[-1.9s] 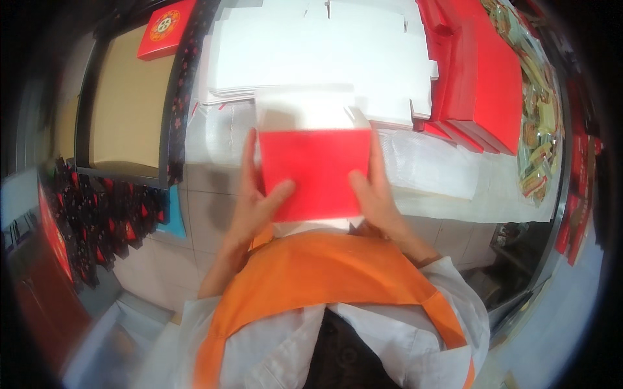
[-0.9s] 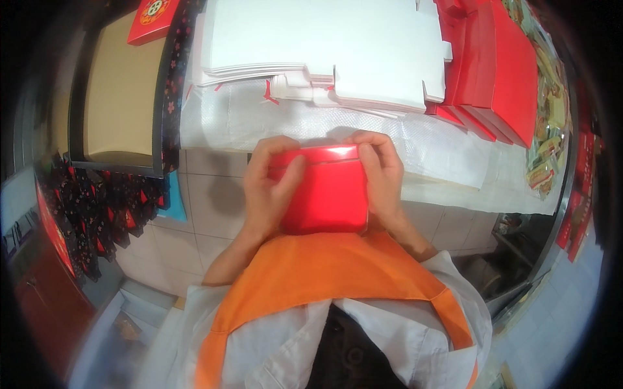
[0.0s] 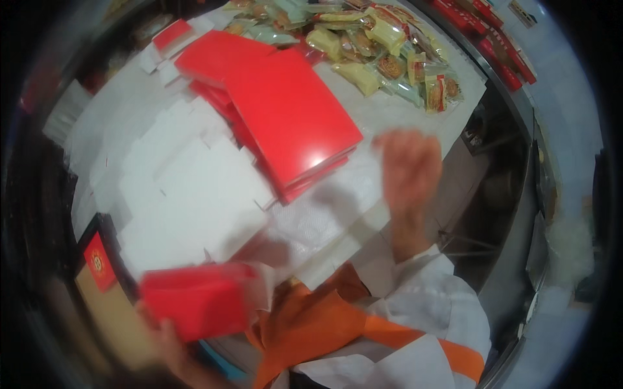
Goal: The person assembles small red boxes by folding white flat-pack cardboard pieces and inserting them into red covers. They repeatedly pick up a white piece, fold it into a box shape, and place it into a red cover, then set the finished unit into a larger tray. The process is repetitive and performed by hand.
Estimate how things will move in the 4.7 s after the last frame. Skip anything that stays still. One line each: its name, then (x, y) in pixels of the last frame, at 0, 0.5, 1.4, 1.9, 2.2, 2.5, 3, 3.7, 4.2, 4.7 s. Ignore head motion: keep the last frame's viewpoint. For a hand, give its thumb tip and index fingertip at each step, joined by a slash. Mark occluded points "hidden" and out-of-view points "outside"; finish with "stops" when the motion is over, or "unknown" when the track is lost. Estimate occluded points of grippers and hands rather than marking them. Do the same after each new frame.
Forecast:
small red box with gold emblem: (198, 301) (193, 284) (203, 273) (206, 265) (212, 276) (218, 277) (228, 272) (271, 305) (277, 316) (270, 319)
yellow wrapped pastry packet: (358, 77) (350, 66) (196, 241) hidden hidden hidden hidden (238, 308) (250, 309) (247, 316)
left hand: (173, 316)/(155, 296) (171, 309)/(162, 294) (177, 289)/(165, 281) (187, 285)/(175, 282) (192, 297)/(176, 292) (187, 301)/(182, 298) (214, 322)/(208, 310) (273, 336)/(256, 328) (245, 317)/(239, 315) (247, 313)/(237, 309)
right hand: (415, 164)/(394, 154) (355, 79)/(358, 62) (243, 233)/(211, 244) (255, 243)/(241, 223) (249, 254)/(244, 220) (257, 250)/(257, 212) (257, 210)/(250, 200) (266, 253)/(269, 262) (280, 277)/(281, 279) (273, 285)/(268, 277)

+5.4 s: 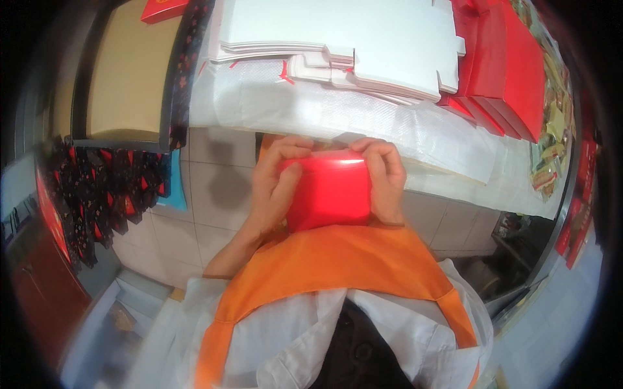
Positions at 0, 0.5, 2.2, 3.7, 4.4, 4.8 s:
small red box with gold emblem: (329, 190) (329, 190) (167, 32) (161, 28) stops
large white flat cardboard blank: (339, 27) (339, 27) (339, 27) (314, 31) (319, 11) (319, 11)
small red box with gold emblem: hidden hidden hidden hidden (350, 125) (340, 135)
left hand: (298, 165)/(306, 158) (301, 162)/(307, 156) (161, 55)/(149, 41) (129, 91)/(134, 77) (321, 134)/(310, 88) (327, 131)/(310, 112)
right hand: (369, 154)/(363, 154) (371, 153)/(366, 154) (404, 87)/(393, 80) (450, 64)/(462, 47) (413, 122)/(403, 93) (392, 116)/(374, 96)

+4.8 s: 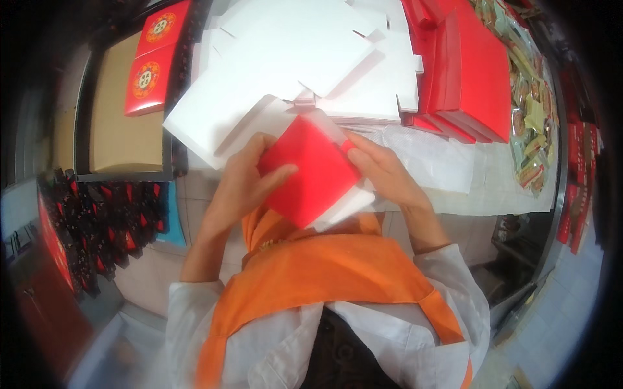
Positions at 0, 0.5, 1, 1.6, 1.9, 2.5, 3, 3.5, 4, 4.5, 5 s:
small red box with gold emblem: (308, 171) (309, 180) (308, 185) (303, 191) (303, 189) (299, 183) (308, 185) (308, 194) (316, 209) (319, 210) (322, 211)
left hand: (296, 169)/(280, 153) (294, 177)/(283, 164) (301, 178)/(293, 169) (299, 176)/(297, 169) (298, 173)/(297, 170) (287, 166)/(287, 162) (296, 161)/(292, 150) (284, 178)/(270, 150) (283, 182)/(274, 175) (289, 181)/(289, 176) (294, 182)/(290, 181)
right hand: (353, 147)/(338, 130) (345, 150)/(329, 134) (340, 162)/(328, 141) (336, 184)/(321, 152) (333, 182)/(322, 147) (337, 185)/(322, 148) (331, 183)/(326, 132) (345, 178)/(343, 144) (347, 174)/(348, 161) (345, 164)/(335, 168) (345, 168)/(332, 172)

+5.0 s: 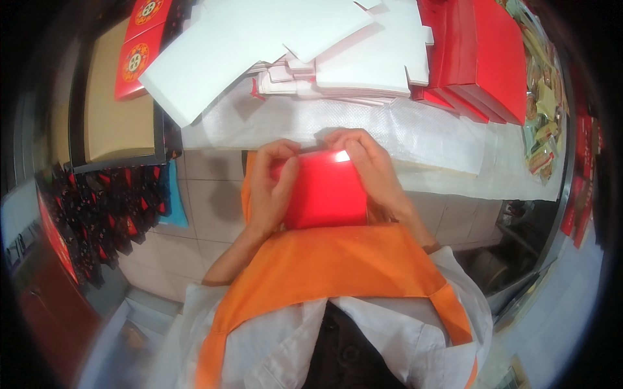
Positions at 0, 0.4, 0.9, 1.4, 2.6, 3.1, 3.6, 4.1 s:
small red box with gold emblem: (324, 190) (327, 191) (328, 191) (330, 193) (296, 160) (277, 98) (304, 90) (280, 110)
pale green wrapped pastry packet: hidden hidden hidden hidden (562, 143) (538, 123) (547, 176) (376, 70)
left hand: (294, 159)/(290, 158) (298, 163)/(297, 164) (304, 166)/(302, 165) (310, 176)/(306, 167) (257, 139)/(255, 117) (229, 81)/(225, 65) (242, 88)/(225, 65) (243, 122)/(207, 97)
right hand: (350, 144)/(335, 148) (353, 150)/(337, 152) (350, 147)/(334, 155) (353, 152)/(332, 157) (475, 145)/(480, 122) (507, 101)/(526, 95) (545, 186)/(546, 164) (408, 78)/(428, 28)

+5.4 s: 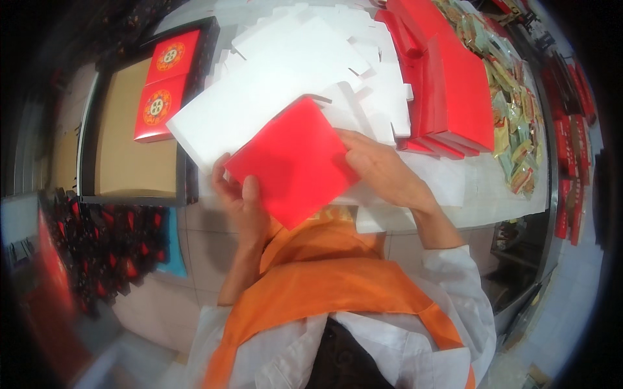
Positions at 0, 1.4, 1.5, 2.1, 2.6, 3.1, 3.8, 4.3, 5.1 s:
small red box with gold emblem: (294, 162) (318, 240) (320, 241) (320, 240) (319, 241) (319, 241) (322, 242) (318, 226) (126, 194)
left hand: (247, 176)/(222, 156) (276, 218)/(274, 217) (282, 220)/(269, 214) (290, 219)/(290, 209) (289, 222)/(291, 212) (287, 224)/(291, 215) (290, 225)/(296, 216) (261, 235)/(292, 206) (145, 213)/(120, 174)
right hand: (355, 148)/(338, 129) (351, 208)/(352, 201) (350, 210)/(353, 198) (347, 205)/(344, 205) (350, 205)/(336, 206) (348, 205)/(333, 209) (348, 219)/(332, 218) (358, 187)/(348, 192) (332, 131)/(315, 139)

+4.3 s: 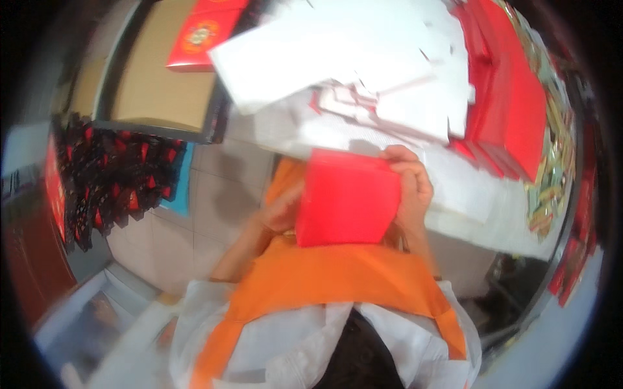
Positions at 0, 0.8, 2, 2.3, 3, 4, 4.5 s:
small red box with gold emblem: (349, 198) (144, 119) (179, 88) stops
long red box: (521, 119) (521, 119) (521, 119) (521, 119) (532, 135) (388, 142) (394, 133)
long red box: hidden hidden hidden (488, 118) (507, 109) (323, 126) (128, 46)
left hand: (286, 193)/(325, 170) (161, 144)/(142, 99) (206, 3)/(200, 8) (183, 12)/(172, 9) (499, 151)/(486, 104) (295, 179)/(321, 150) (144, 73)/(117, 48)
right hand: (400, 170)/(389, 172) (393, 104)/(374, 106) (387, 133)/(373, 133) (503, 162)/(505, 146) (530, 181)/(530, 158) (422, 162)/(383, 143) (426, 154)/(387, 143)

